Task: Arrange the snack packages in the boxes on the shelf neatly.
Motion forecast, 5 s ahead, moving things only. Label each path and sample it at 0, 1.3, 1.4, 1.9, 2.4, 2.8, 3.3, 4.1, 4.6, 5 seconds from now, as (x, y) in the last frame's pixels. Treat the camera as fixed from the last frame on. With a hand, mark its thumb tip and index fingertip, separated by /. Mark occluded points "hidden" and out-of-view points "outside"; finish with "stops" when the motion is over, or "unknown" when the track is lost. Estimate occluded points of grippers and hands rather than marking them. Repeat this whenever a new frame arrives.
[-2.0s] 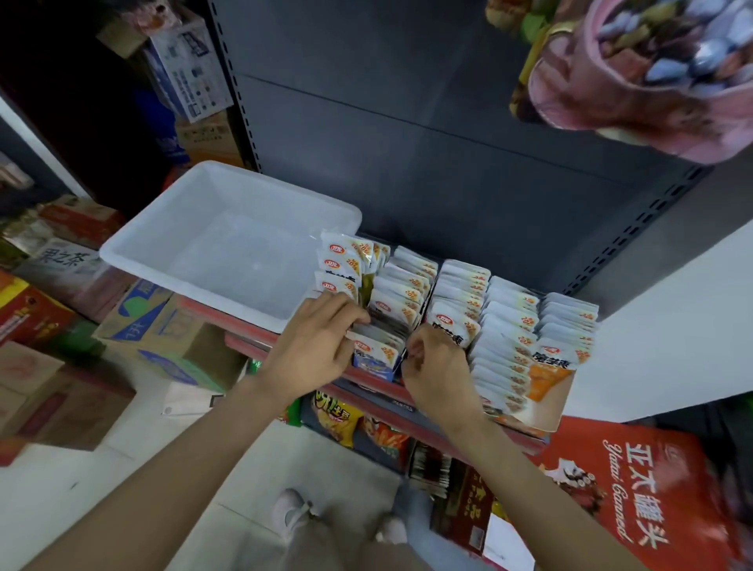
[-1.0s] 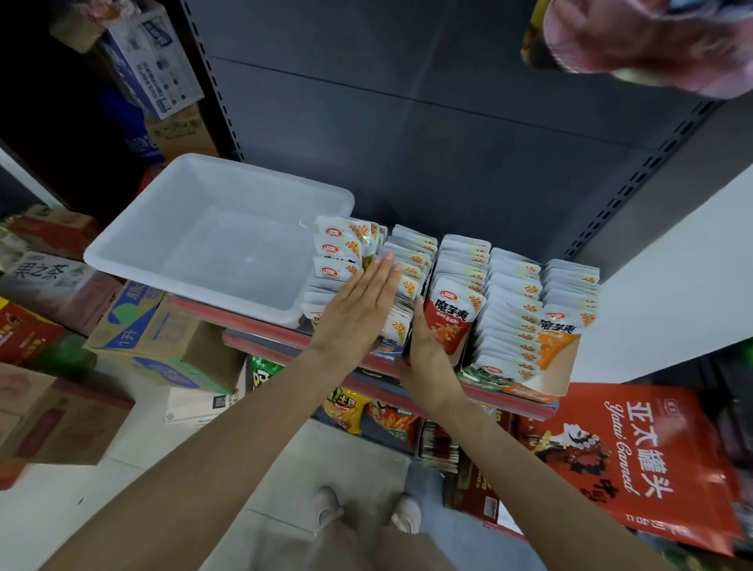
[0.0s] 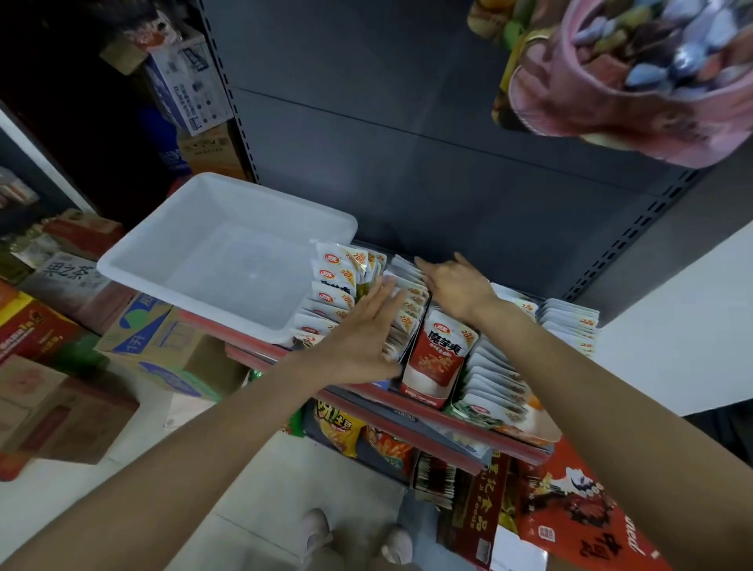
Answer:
blue box of white snack packets: (397, 318) (397, 319) (396, 318) (396, 317) (399, 327) (394, 324) (394, 325) (383, 331) (398, 332) (406, 334)
left hand: (397, 363)/(403, 281) (400, 294)/(386, 256) (396, 296)/(380, 262) (419, 317)/(373, 277) (434, 311)/(419, 260) (414, 313)/(393, 264) (415, 310)/(396, 262) (338, 279)/(347, 241) (334, 273)/(343, 223) (342, 310)/(355, 259)
right hand: (434, 272)/(416, 248) (442, 282)/(423, 256) (440, 281)/(421, 253) (450, 304)/(452, 261) (453, 281)/(439, 265) (423, 261)/(424, 262) (422, 271)/(411, 269) (383, 295)/(394, 253) (376, 265)/(385, 238) (384, 283)/(367, 273)

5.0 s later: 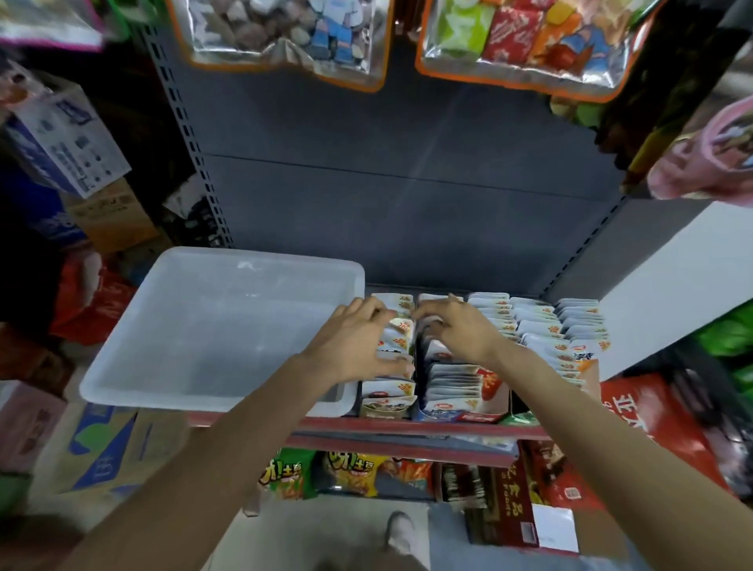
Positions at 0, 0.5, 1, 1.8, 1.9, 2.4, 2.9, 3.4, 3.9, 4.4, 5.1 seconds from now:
left hand: (414, 362)/(398, 307) (408, 361)/(391, 323) (396, 360)/(392, 320) (394, 358)/(385, 329) (390, 359)/(383, 329) (388, 359)/(389, 324) (391, 357)/(385, 327) (389, 361)/(383, 338) (391, 355)/(386, 327) stops
right hand: (435, 323)/(410, 317) (415, 298)/(402, 298) (399, 304)/(399, 303) (403, 317)/(399, 317) (404, 304)/(401, 300) (399, 313)/(401, 303) (403, 320)/(402, 325) (415, 304)/(416, 303) (407, 302)/(405, 296) (404, 305)/(401, 304) (406, 315)/(392, 303)

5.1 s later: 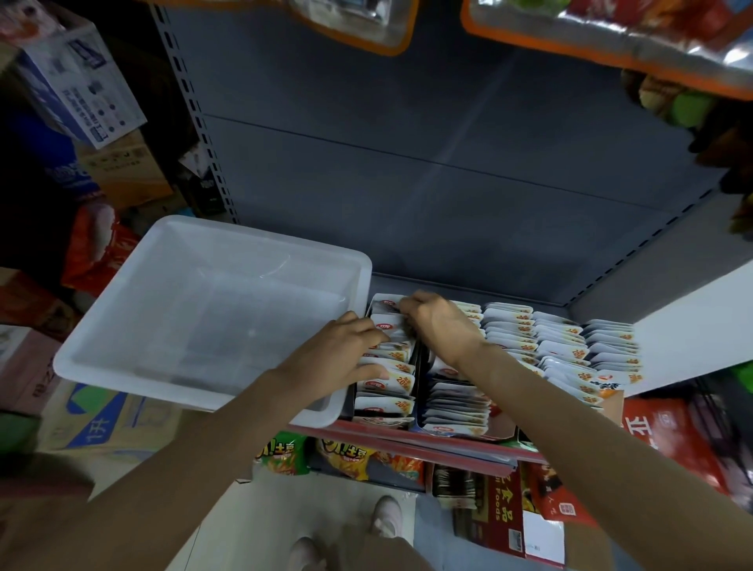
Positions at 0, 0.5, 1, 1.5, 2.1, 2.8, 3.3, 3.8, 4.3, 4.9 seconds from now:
left hand: (387, 368)/(389, 331) (396, 362)/(398, 323) (394, 362)/(401, 319) (391, 368)/(393, 332) (389, 368)/(388, 334) (387, 367)/(398, 318) (380, 369)/(404, 341) (374, 374)/(402, 353) (376, 371)/(387, 334) (374, 364)/(379, 318)
right hand: (414, 320)/(400, 304) (423, 318)/(407, 313) (419, 309)/(402, 305) (416, 315)/(404, 307) (409, 325)/(404, 321) (415, 315)/(405, 299) (413, 329)/(406, 323) (405, 337)/(402, 325) (423, 342)/(397, 328) (425, 338)/(398, 321)

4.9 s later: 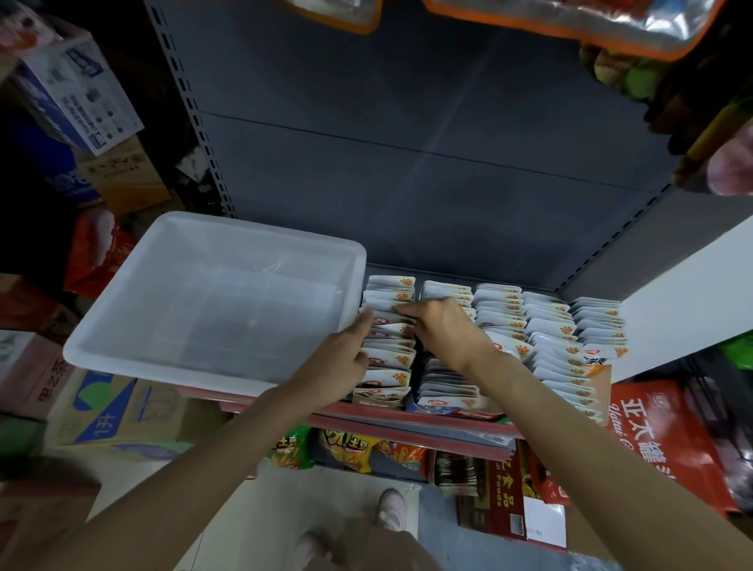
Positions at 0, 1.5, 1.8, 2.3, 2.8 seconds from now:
left hand: (369, 343)/(373, 301) (402, 294)/(376, 263) (409, 300)/(379, 266) (425, 312)/(418, 275) (387, 344)/(380, 298)
right hand: (418, 319)/(392, 304) (427, 314)/(439, 278) (428, 315)/(441, 279) (455, 320)/(470, 287) (428, 352)/(445, 308)

